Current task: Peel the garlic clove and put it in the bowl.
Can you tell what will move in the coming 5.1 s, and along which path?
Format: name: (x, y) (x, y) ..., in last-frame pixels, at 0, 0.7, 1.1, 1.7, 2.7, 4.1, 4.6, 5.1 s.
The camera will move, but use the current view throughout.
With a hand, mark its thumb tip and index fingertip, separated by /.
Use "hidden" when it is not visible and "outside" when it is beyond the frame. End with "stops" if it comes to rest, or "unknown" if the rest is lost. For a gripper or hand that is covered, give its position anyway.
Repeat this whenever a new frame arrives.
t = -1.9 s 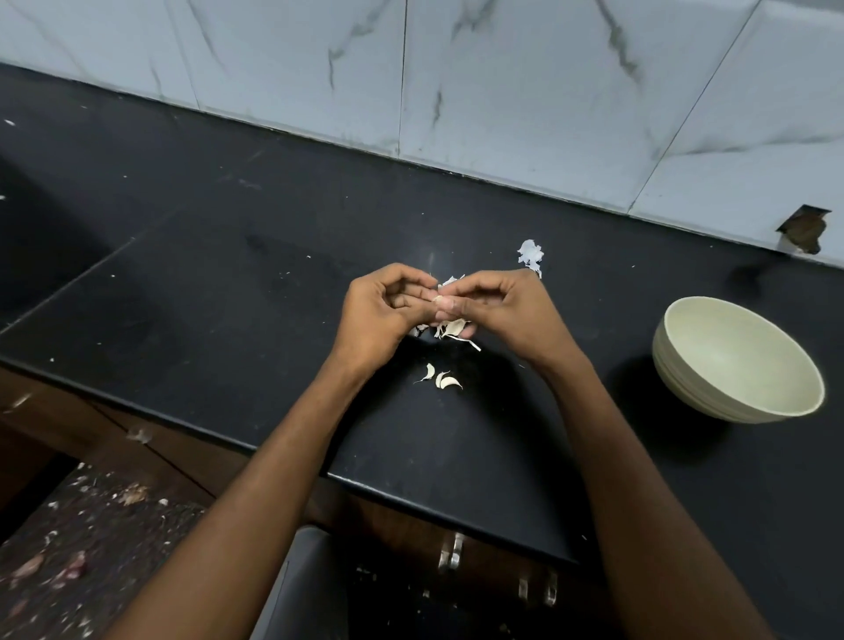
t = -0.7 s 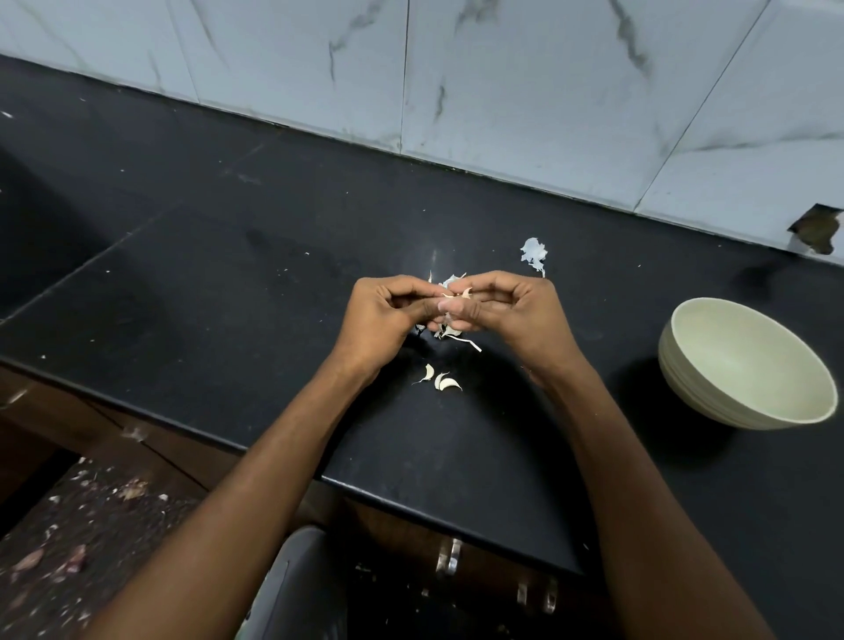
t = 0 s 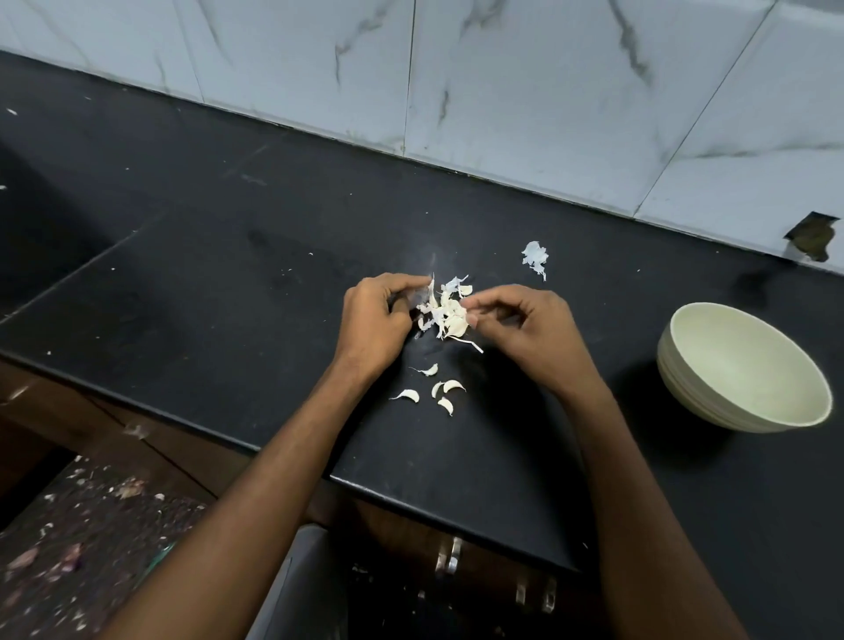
plump garlic clove: (456, 325) (463, 326) (459, 297) (454, 300) (450, 325) (401, 329) (420, 319) (415, 343)
left hand: (399, 295)/(424, 278) (410, 291)/(429, 280) (459, 313)/(451, 298) (444, 309)/(440, 307) (456, 340)/(444, 326) (392, 325)/(389, 321) (413, 324)/(413, 313) (416, 333)/(414, 336)
right hand: (471, 320)/(466, 307) (462, 338)/(463, 319) (461, 308)/(475, 281) (454, 310)/(467, 289) (456, 333)/(460, 326) (477, 320)/(472, 309) (427, 327)/(431, 313) (514, 308)/(485, 285)

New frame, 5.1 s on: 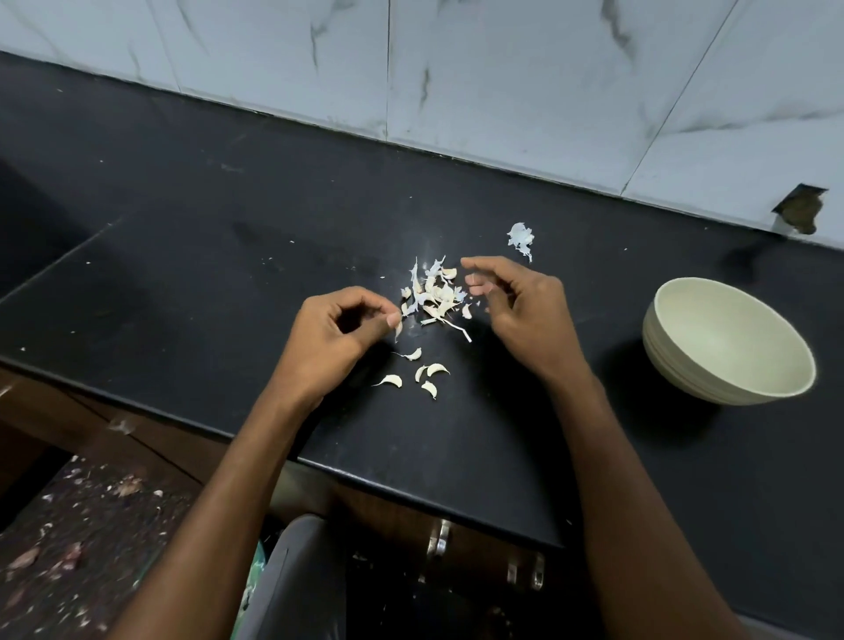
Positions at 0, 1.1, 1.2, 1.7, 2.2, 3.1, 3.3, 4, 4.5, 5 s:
plump garlic clove: (398, 327) (394, 361) stops
left hand: (397, 317)/(396, 320) (432, 304)/(435, 300) (446, 312)/(445, 305) (426, 304)/(424, 307) (439, 291)/(427, 296) (431, 287)/(420, 281) (430, 283)/(421, 280) (422, 278)/(417, 263) (416, 280)/(417, 277) (417, 332)/(412, 317)
right hand: (498, 289)/(468, 266) (462, 305)/(455, 292) (443, 312)/(442, 299) (464, 301)/(456, 297) (450, 309)/(455, 307) (424, 348)/(436, 345) (441, 300)/(450, 289) (453, 283)/(455, 272) (449, 285)/(454, 284) (437, 329)/(440, 320)

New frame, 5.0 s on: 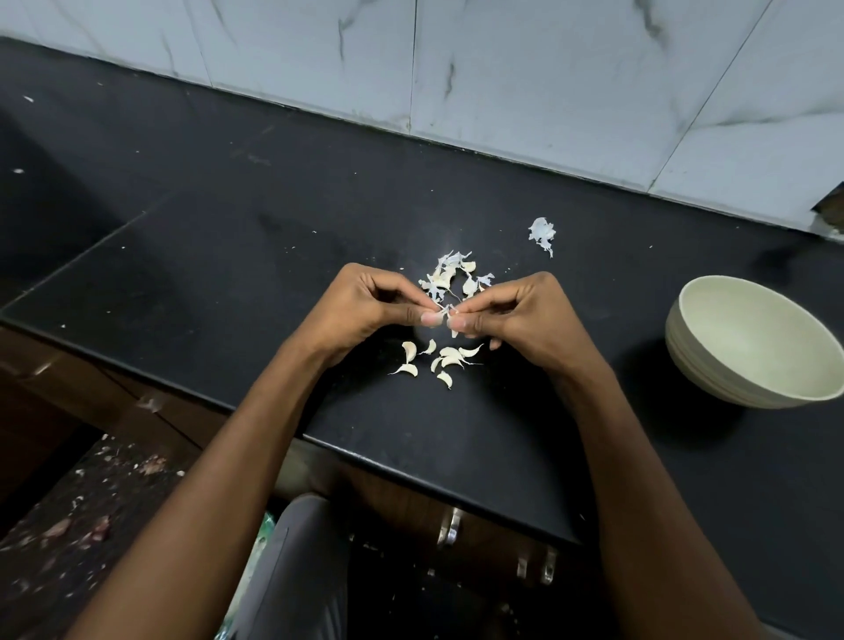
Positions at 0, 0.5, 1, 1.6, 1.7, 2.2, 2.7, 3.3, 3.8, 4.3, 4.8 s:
thin garlic clove: hidden (429, 322) (432, 327) (430, 331) (423, 344) stops
garlic clove with long stem: (451, 321) (456, 329) (459, 330) (454, 331) (454, 332) (456, 326) (451, 317) (448, 315) (451, 339) stops
left hand: (434, 322)/(429, 308) (429, 314)/(426, 316) (432, 316)/(426, 312) (434, 298)/(427, 303) (434, 295)/(426, 301) (436, 287)/(442, 295) (450, 322)/(445, 308) (436, 317)/(442, 306) (411, 257)/(417, 262) (447, 301)/(442, 277) (427, 285)/(431, 271)
right hand: (454, 319)/(457, 311) (457, 317)/(460, 325) (457, 316)/(458, 320) (453, 317)/(456, 311) (454, 316)/(457, 311) (459, 310)/(461, 307) (459, 296)/(459, 299) (506, 278)/(482, 253) (499, 253)/(482, 241) (453, 278)/(448, 263) (437, 292)/(433, 275)

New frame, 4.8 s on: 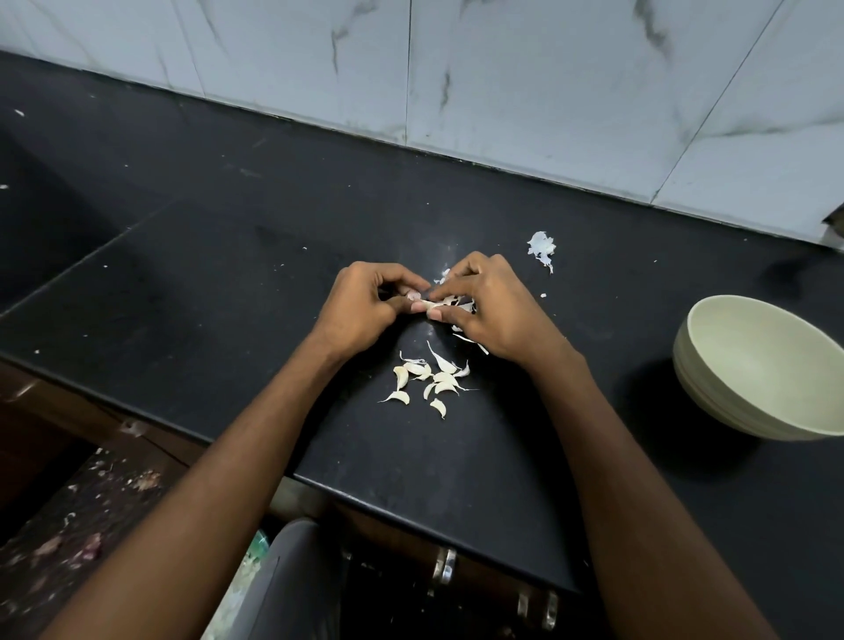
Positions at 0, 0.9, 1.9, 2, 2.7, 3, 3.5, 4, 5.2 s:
garlic clove with wispy tail: hidden (509, 356) (509, 356) (509, 356) (516, 303) hidden hidden hidden hidden
garlic clove with papery skin: hidden hidden (459, 277) (457, 276) (437, 252) (458, 255) (446, 268) (404, 316) hidden
left hand: (421, 304)/(425, 291) (428, 274)/(431, 263) (456, 268)/(453, 275) (455, 268)/(451, 276) (437, 241)/(438, 256) (457, 254)/(456, 263) (445, 267)/(445, 280) (399, 308)/(403, 304) (447, 337)/(435, 303)
right hand: (431, 312)/(427, 294) (493, 255)/(495, 254) (509, 292)/(518, 291) (520, 308)/(516, 305) (516, 293)/(518, 294) (469, 252)/(471, 251) (453, 276)/(452, 269) (439, 321)/(436, 316) (458, 307)/(459, 292)

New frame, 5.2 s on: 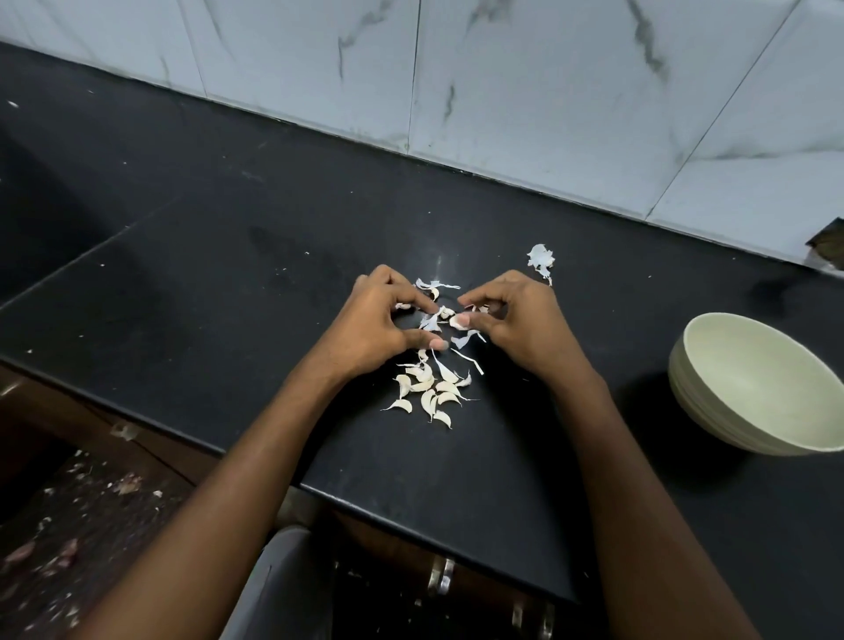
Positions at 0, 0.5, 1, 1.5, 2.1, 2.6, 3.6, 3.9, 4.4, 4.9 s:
small pale garlic clove: (458, 322) (474, 288) (487, 271) (498, 258) (475, 269) (481, 265) (473, 263) (468, 264) (464, 272) (471, 277)
left hand: (450, 346)/(438, 312) (437, 304)/(429, 303) (464, 283)/(480, 276) (458, 273)/(462, 281) (464, 275)/(459, 291) (474, 279)/(469, 280) (457, 278)/(466, 281) (459, 272)/(464, 278) (456, 279)/(462, 282) (459, 286)/(469, 284)
right hand: (460, 316)/(461, 302) (477, 290)/(483, 294) (496, 279)/(494, 278) (501, 265)/(493, 270) (480, 275)/(482, 275) (485, 289)/(476, 282) (481, 279)/(474, 263) (476, 281)/(469, 263) (473, 289)/(466, 268) (471, 285)/(476, 276)

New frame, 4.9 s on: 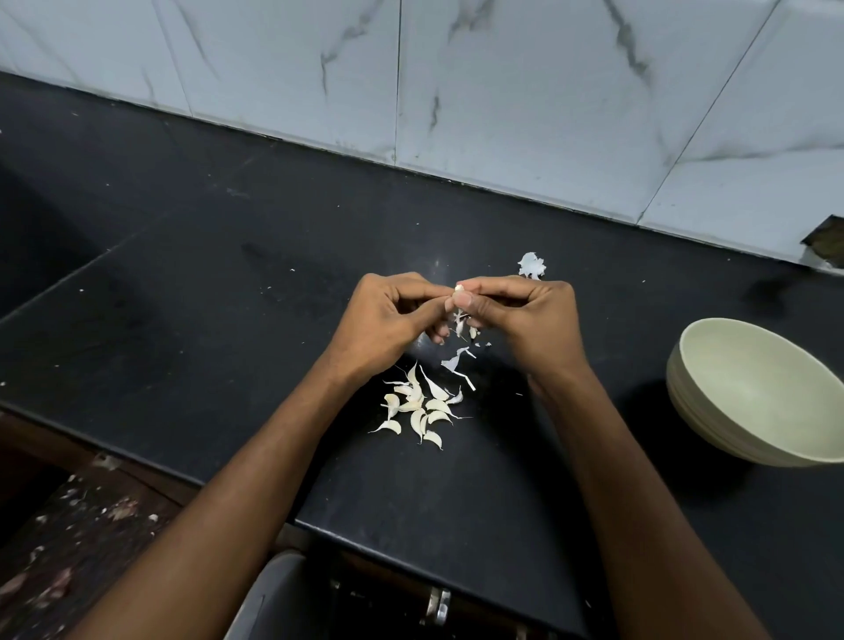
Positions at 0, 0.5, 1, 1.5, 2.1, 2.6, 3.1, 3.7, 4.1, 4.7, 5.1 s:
small pale garlic clove: (459, 290) (463, 288) (458, 280) (440, 303) hidden hidden hidden hidden hidden hidden hidden
small cluster of garlic cloves: hidden hidden hidden (439, 329) (439, 329) (439, 329) (437, 323) (503, 268) (505, 283) (508, 304) hidden
left hand: (447, 300)/(457, 297) (452, 299)/(458, 296) (444, 288)/(453, 295) (425, 307)/(434, 302) (411, 301)/(435, 283) (418, 293)/(418, 294) (387, 290)/(400, 281) (432, 297)/(433, 308) (401, 266)/(397, 247) (371, 277)/(377, 266) (353, 281)/(357, 279)
right hand: (459, 298)/(465, 288) (462, 298)/(463, 295) (477, 282)/(459, 280) (501, 267)/(493, 270) (495, 312)/(468, 287) (458, 300)/(464, 299) (437, 322)/(436, 324) (503, 277)/(495, 267) (510, 276)/(503, 299) (496, 282)/(483, 276) (399, 305)/(406, 294)

